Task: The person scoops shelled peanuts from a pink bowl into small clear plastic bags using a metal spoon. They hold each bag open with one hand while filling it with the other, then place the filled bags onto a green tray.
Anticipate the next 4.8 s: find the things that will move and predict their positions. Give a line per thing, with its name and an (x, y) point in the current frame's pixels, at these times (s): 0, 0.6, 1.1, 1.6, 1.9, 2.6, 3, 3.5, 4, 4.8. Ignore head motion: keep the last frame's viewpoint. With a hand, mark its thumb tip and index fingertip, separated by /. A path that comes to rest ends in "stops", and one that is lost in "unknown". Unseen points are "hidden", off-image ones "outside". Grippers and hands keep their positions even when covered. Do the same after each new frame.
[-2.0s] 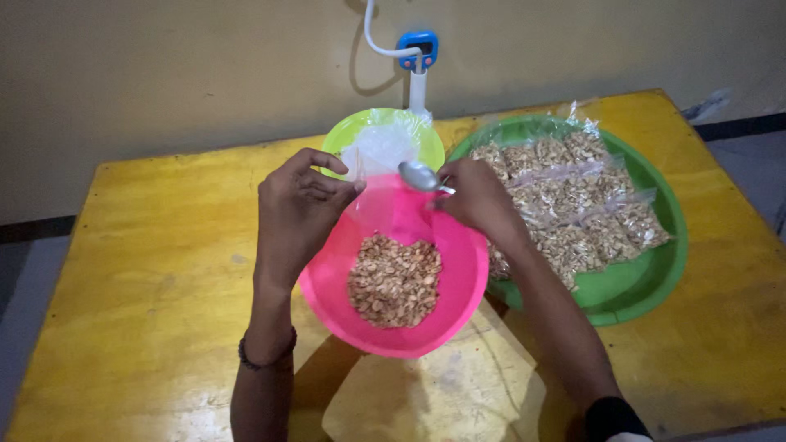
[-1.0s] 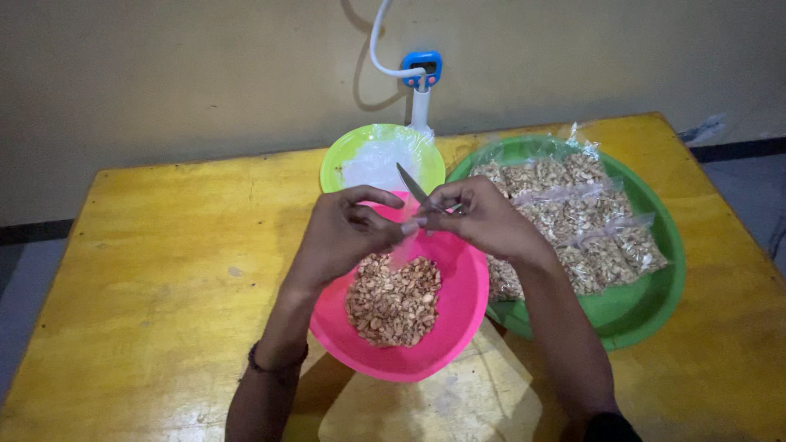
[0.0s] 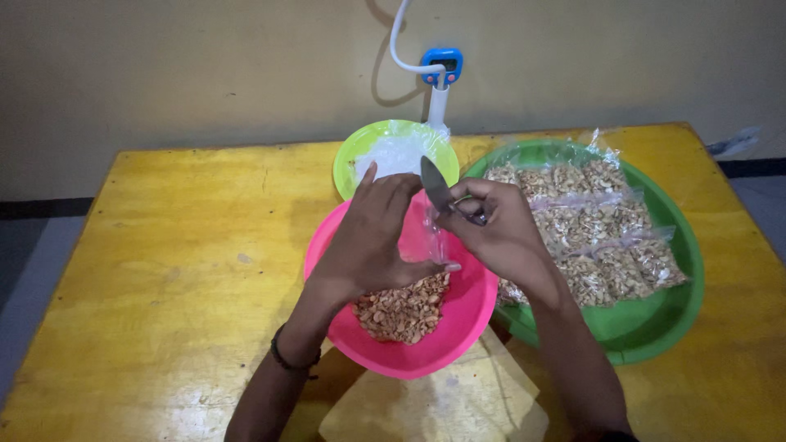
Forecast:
metal spoon: (441, 196) (451, 191) (465, 189) (433, 214) (432, 217) (428, 226) (431, 233) (464, 240) (406, 253) (428, 268)
small clear plastic bag: (429, 233) (432, 228) (434, 236) (424, 240) (424, 246) (418, 245) (415, 245) (388, 215) (378, 209) (386, 209)
left hand: (451, 271)/(426, 181) (444, 270)/(430, 186) (406, 223)/(415, 180) (442, 268)/(432, 192) (448, 281)/(440, 199) (441, 263)/(432, 202) (442, 262)/(434, 204) (405, 224)/(404, 179) (402, 204)/(395, 172) (407, 223)/(398, 179)
right hand: (440, 221)/(437, 211) (448, 210)/(449, 197) (470, 220)/(466, 210) (450, 226)/(434, 206) (451, 231)/(435, 207) (453, 243)/(428, 207) (448, 251)/(422, 208) (482, 254)/(461, 230) (417, 266)/(411, 272) (459, 268)/(435, 268)

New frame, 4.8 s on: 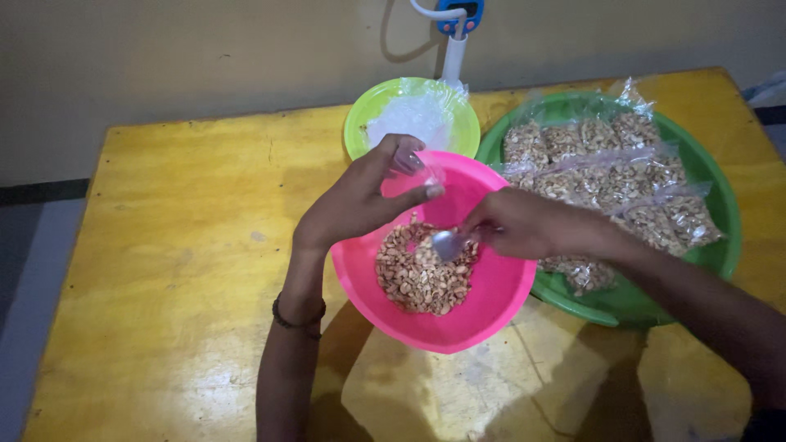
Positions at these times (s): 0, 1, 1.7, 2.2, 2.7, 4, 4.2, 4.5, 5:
metal spoon: (453, 242) (476, 159) (475, 183) (437, 243) (442, 251) (435, 249) (432, 257) (431, 264) (440, 254)
small clear plastic bag: (410, 182) (443, 197) (433, 207) (416, 179) (416, 182) stops
left hand: (435, 195)/(421, 148) (461, 221)/(451, 164) (445, 210)/(439, 177) (436, 173)/(428, 147) (440, 182)/(426, 156) (431, 182)/(422, 156) (427, 180)/(419, 158) (432, 185)/(422, 158) (433, 186)/(425, 156)
right hand: (488, 240)/(461, 242) (487, 185)/(486, 171) (494, 206)/(493, 175) (446, 247)/(438, 249) (474, 249)/(457, 252) (454, 242)/(440, 241) (463, 257)/(449, 252) (460, 262)/(444, 260) (463, 248)/(456, 248)

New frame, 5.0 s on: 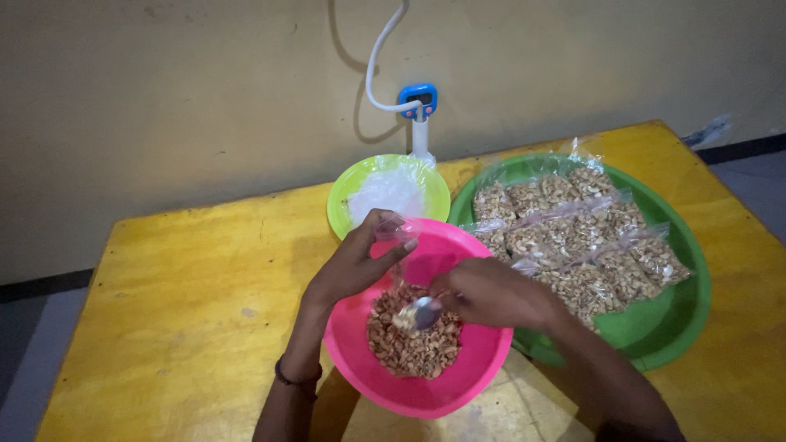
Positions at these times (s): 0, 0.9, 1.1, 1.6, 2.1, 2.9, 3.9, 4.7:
metal spoon: (425, 311) (457, 229) (458, 246) (414, 303) (423, 322) (422, 332) (447, 239) (422, 330)
small clear plastic bag: (395, 248) (404, 256) (399, 254) (392, 245) (387, 243) (394, 245) (410, 260) (398, 242)
left hand: (411, 248)/(402, 220) (420, 265)/(410, 238) (414, 255)/(404, 235) (403, 241)/(391, 229) (409, 254)/(386, 226) (414, 255)/(400, 221) (424, 277)/(411, 241) (417, 250)/(402, 221)
right hand: (446, 303)/(440, 303) (480, 245)/(470, 225) (485, 254)/(473, 239) (431, 303)/(419, 299) (439, 310)/(425, 310) (443, 334)/(429, 330) (470, 246)/(462, 227) (444, 321)/(430, 319)

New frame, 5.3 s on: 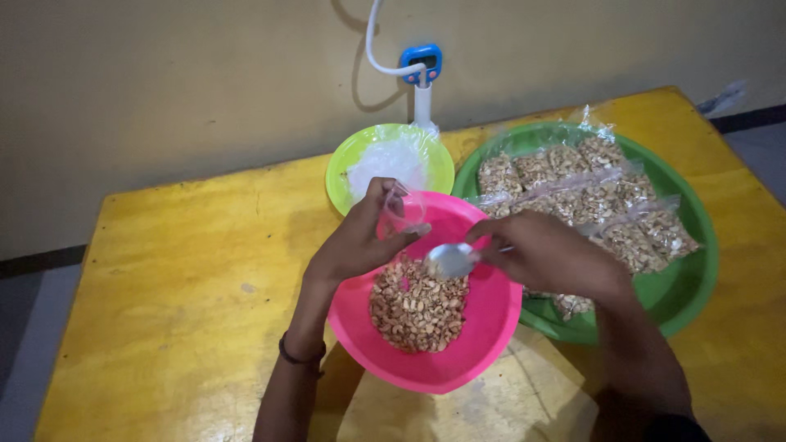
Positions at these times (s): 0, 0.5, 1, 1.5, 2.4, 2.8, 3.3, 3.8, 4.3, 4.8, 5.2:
metal spoon: (459, 258) (440, 211) (429, 282) (418, 323) (469, 214) (423, 317) (464, 255) (451, 211) (458, 204) (439, 272) (429, 326)
small clear plastic bag: (404, 220) (413, 238) (395, 223) (405, 225) (410, 234) (403, 225) (413, 239) (411, 239) (411, 239) (407, 229) (407, 230)
left hand: (425, 234)/(404, 194) (433, 254)/(420, 210) (417, 222)/(402, 194) (424, 235)/(404, 204) (426, 248)/(413, 216) (423, 233)/(408, 205) (421, 260)/(417, 220) (431, 256)/(422, 222) (428, 256)/(417, 223) (422, 237)/(407, 210) (424, 240)/(408, 215)
right hand: (481, 261)/(464, 244) (462, 224)/(452, 203) (472, 279)/(447, 272) (442, 319)/(429, 315) (494, 234)/(479, 207) (448, 318)/(435, 312) (484, 260)/(464, 245) (472, 227)/(463, 203) (477, 228)/(472, 200) (461, 268)/(436, 273) (453, 324)/(437, 322)

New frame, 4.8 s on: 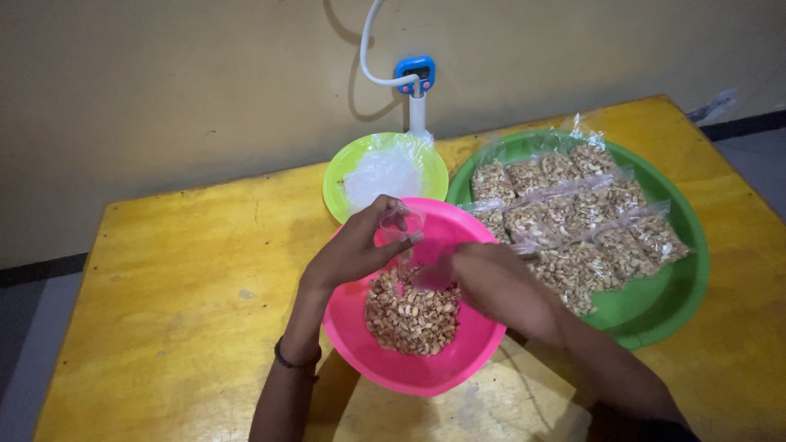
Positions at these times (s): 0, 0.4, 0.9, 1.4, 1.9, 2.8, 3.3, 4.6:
metal spoon: (434, 276) (424, 331) (458, 248) (452, 211) (434, 298) (443, 225) (456, 248) (443, 221)
small clear plastic bag: (402, 235) (401, 235) (407, 243) (408, 244) (405, 238) (405, 254) (403, 238) (412, 247)
left hand: (416, 242)/(402, 216) (418, 245)/(403, 220) (418, 266)/(415, 225) (423, 260)/(413, 227) (417, 251)/(408, 225) (422, 270)/(415, 234) (416, 245)/(408, 220) (419, 260)/(414, 230)
right hand: (454, 273)/(431, 277) (447, 328)/(431, 326) (483, 250)/(463, 236) (480, 222)/(466, 206) (450, 291)/(444, 288) (467, 230)/(458, 216) (494, 248)/(478, 244) (468, 236)/(458, 214)

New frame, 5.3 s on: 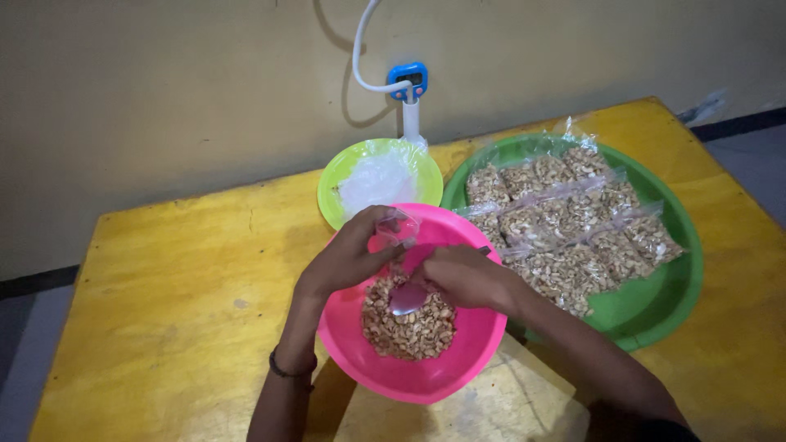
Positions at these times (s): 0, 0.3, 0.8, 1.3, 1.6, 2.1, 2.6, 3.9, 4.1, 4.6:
metal spoon: (410, 296) (416, 294) (418, 289) (418, 292) (418, 307) (444, 273) (429, 234) (426, 333) (450, 282) (434, 225)
small clear plastic bag: (394, 238) (392, 242) (391, 240) (391, 239) (391, 236) (398, 237) (400, 256) (384, 238) (394, 247) (397, 259)
left hand: (402, 248)/(401, 219) (402, 248)/(399, 217) (404, 246)/(398, 219) (405, 245)/(400, 218) (405, 243)/(398, 212) (409, 249)/(403, 214) (417, 269)/(418, 223) (402, 252)/(403, 211) (409, 268)/(408, 239) (414, 279)/(413, 251)
right hand: (436, 287)/(424, 288) (440, 289)/(424, 289) (433, 286)/(416, 282) (433, 290)/(410, 289) (451, 303)/(436, 300) (463, 273)/(448, 254) (458, 242)/(435, 224) (464, 330)/(444, 330) (491, 285)/(452, 275) (455, 237)/(439, 214)

